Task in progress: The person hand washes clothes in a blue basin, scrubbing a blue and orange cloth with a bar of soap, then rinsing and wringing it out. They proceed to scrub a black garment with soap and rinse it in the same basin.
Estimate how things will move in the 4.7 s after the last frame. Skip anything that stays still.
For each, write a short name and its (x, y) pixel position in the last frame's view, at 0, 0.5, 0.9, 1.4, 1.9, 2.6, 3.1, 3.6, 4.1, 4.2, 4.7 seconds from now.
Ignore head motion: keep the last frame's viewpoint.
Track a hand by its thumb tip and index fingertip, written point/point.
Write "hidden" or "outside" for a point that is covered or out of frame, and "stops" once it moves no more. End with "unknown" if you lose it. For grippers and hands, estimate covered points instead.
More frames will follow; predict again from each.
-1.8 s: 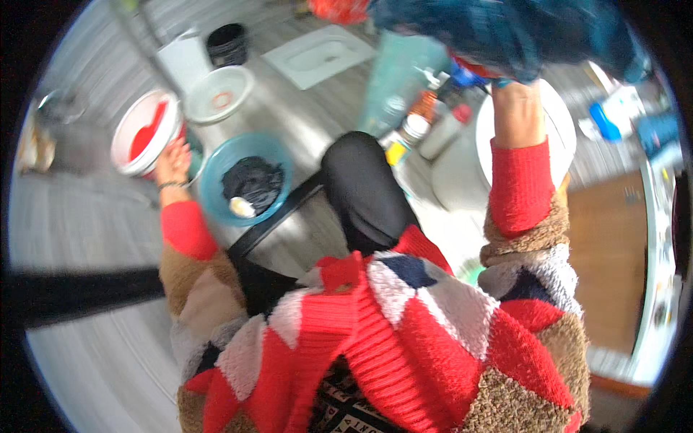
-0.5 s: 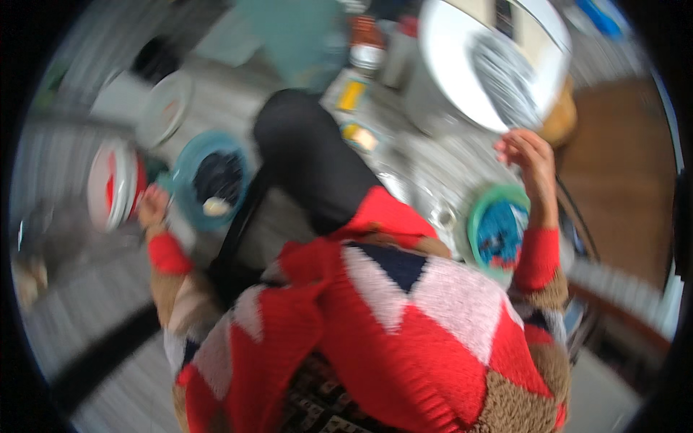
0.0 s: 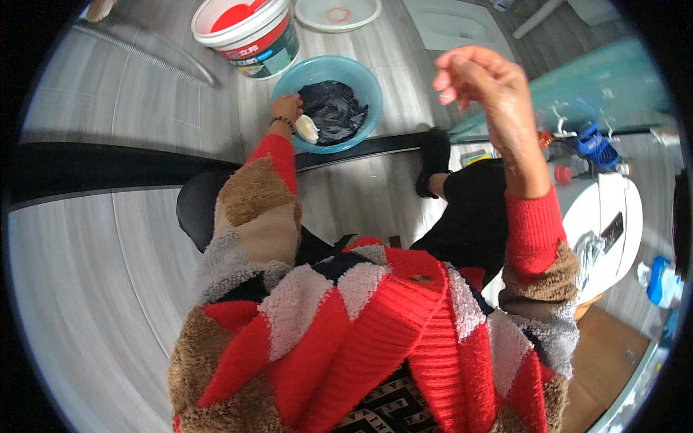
soap bar in white mesh bag: (306, 129) (306, 126) (323, 107) (334, 34) (346, 106) (355, 75) (320, 116) (348, 164) (362, 120) (366, 132) (346, 113)
black garment: (332, 110) (332, 110) (332, 110) (332, 110) (332, 110) (322, 111) (318, 143) (334, 135) (329, 112) (339, 115) (326, 128)
left hand: (296, 96)/(298, 97) (319, 131)/(298, 127) (325, 100)/(322, 103) (325, 16)/(334, 32) (301, 117)/(289, 106) (293, 92)/(297, 94) (303, 134)/(299, 109) (319, 126)/(317, 124) (311, 70)/(309, 74) (318, 98)/(313, 95) (324, 135)/(301, 115)
right hand: (465, 64)/(447, 70) (388, 36)/(378, 46) (367, 37)/(363, 47) (328, 40)/(325, 23) (337, 114)/(338, 106) (340, 79)/(341, 78) (325, 129)/(318, 115) (351, 164)/(341, 166) (368, 119)/(365, 115) (370, 131)/(370, 127) (347, 123)/(348, 122)

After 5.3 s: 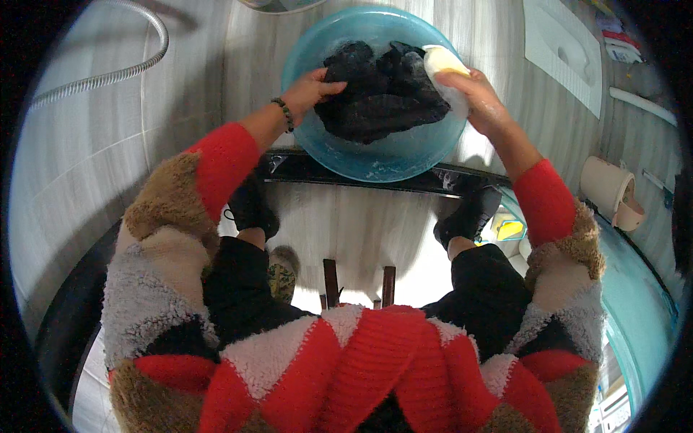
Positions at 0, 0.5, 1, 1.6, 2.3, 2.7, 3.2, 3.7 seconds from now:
soap bar in white mesh bag: (446, 74) (443, 65) (473, 73) (460, 96) (460, 100) (429, 107) (416, 134) (488, 46)
black garment: (381, 95) (394, 71) (391, 65) (375, 69) (384, 84) (382, 91) (383, 93) (384, 81)
left hand: (348, 85)/(349, 79) (375, 87)/(400, 56) (369, 88)/(362, 82) (362, 70)/(375, 43) (337, 98)/(349, 79) (342, 96)/(356, 73) (335, 81)/(346, 69) (363, 66)/(360, 64)
right hand: (439, 77)/(430, 71) (442, 63)/(421, 53) (471, 56)/(446, 41) (451, 89)/(440, 74) (451, 100)/(452, 83) (432, 118)/(426, 101) (419, 131)/(416, 120) (470, 44)/(472, 40)

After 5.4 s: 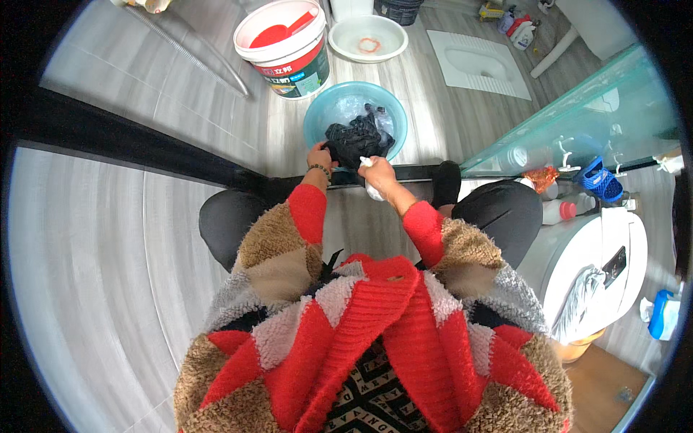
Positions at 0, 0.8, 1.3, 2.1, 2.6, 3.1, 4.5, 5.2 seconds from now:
soap bar in white mesh bag: (371, 179) (366, 167) (329, 150) (348, 143) (366, 135) (376, 136) (361, 142) (362, 117)
left hand: (328, 148)/(326, 143) (348, 148)/(354, 149) (330, 142)/(343, 134) (346, 138)/(356, 139) (363, 141)/(365, 133) (349, 143)/(359, 143) (343, 144)/(348, 141) (346, 131)/(359, 130)
right hand: (364, 164)/(368, 163) (353, 158)/(355, 158) (332, 149)/(333, 134) (344, 143)/(348, 137) (359, 133)/(364, 127) (369, 136)/(374, 132) (361, 143)/(360, 133) (358, 117)/(360, 114)

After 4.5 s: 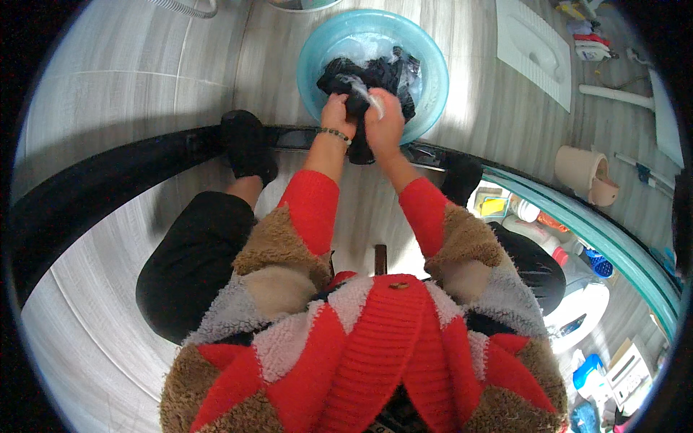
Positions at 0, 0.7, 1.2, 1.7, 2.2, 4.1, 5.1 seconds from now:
soap bar in white mesh bag: (375, 106) (389, 74) (402, 59) (384, 109) (396, 76) (513, 65) (408, 71)
black garment: (363, 89) (368, 100) (374, 99) (349, 90) (373, 117) (439, 77) (404, 81)
left hand: (343, 91)/(351, 87) (356, 81)/(375, 84) (368, 61)/(390, 65) (310, 53)/(351, 54) (354, 73)/(380, 73) outside (380, 7)/(409, 18)
right hand: (374, 107)/(376, 92) (383, 72)/(386, 67) (400, 58)/(392, 56) (376, 111)/(374, 97) (385, 49)/(386, 46) (485, 58)/(489, 21) (412, 79)/(418, 52)

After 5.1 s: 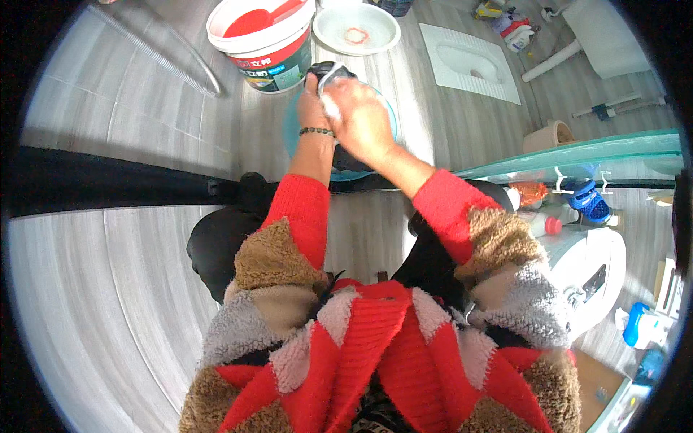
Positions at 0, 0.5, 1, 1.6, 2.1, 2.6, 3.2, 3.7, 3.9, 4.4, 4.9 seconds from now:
soap bar in white mesh bag: (331, 100) (364, 58) (396, 58) (386, 60) (368, 67) (337, 91) (344, 88) (356, 83) (323, 81) (376, 59) (401, 53)
black garment: (342, 114) (361, 113) (362, 105) (359, 108) (355, 111) (361, 147) (369, 150) (336, 137) (344, 147) (365, 120) (355, 106)
left hand: (313, 71)/(333, 72) (328, 58)/(344, 59) (339, 70)/(350, 70) (341, 65)/(352, 60) (326, 58)/(345, 56) (329, 63)/(348, 58) (316, 66)/(341, 63) (347, 66)/(342, 66) (323, 69)/(321, 68) (353, 77)/(354, 62) (345, 64)/(339, 43)
right hand: (335, 104)/(333, 87) (354, 58)/(355, 56) (379, 55)/(377, 39) (368, 69)/(364, 55) (361, 67)/(371, 54) (343, 80)/(341, 64) (347, 81)/(346, 69) (358, 117)/(359, 106) (344, 117)/(344, 104) (370, 65)/(378, 61) (382, 70)/(384, 58)

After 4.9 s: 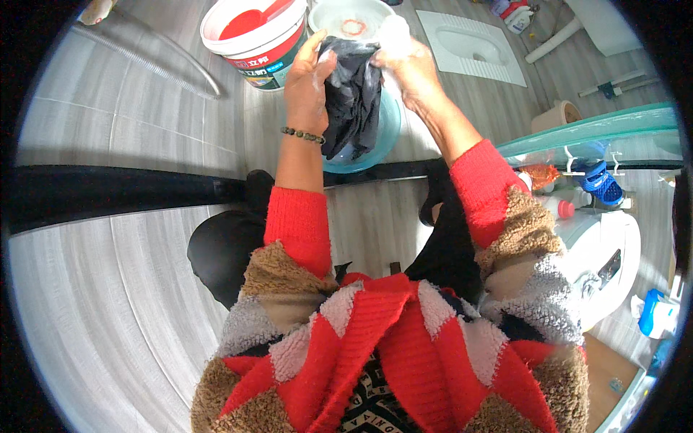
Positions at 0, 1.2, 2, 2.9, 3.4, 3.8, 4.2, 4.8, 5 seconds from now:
soap bar in white mesh bag: (393, 39) (386, 45) (422, 13) (356, 54) (392, 43) (355, 53) (380, 34) (329, 85) (355, 56)
black garment: (351, 95) (365, 107) (368, 84) (354, 109) (358, 105) (336, 94) (344, 94) (315, 95) (334, 91)
left hand: (336, 54)/(329, 35) (361, 17)/(371, 27) (358, 92)/(361, 74) (325, 59)/(332, 58) (318, 55)/(330, 51) (316, 60)/(326, 56) (291, 66)/(321, 54) (303, 72)/(318, 60) (317, 60)/(328, 56)
right hand: (375, 57)/(376, 46) (371, 46)/(361, 46) (397, 8)/(385, 8) (351, 65)/(352, 49) (384, 35)/(373, 35) (342, 58)/(349, 42) (359, 23)/(354, 17) (331, 75)/(337, 45) (340, 57)/(350, 41)

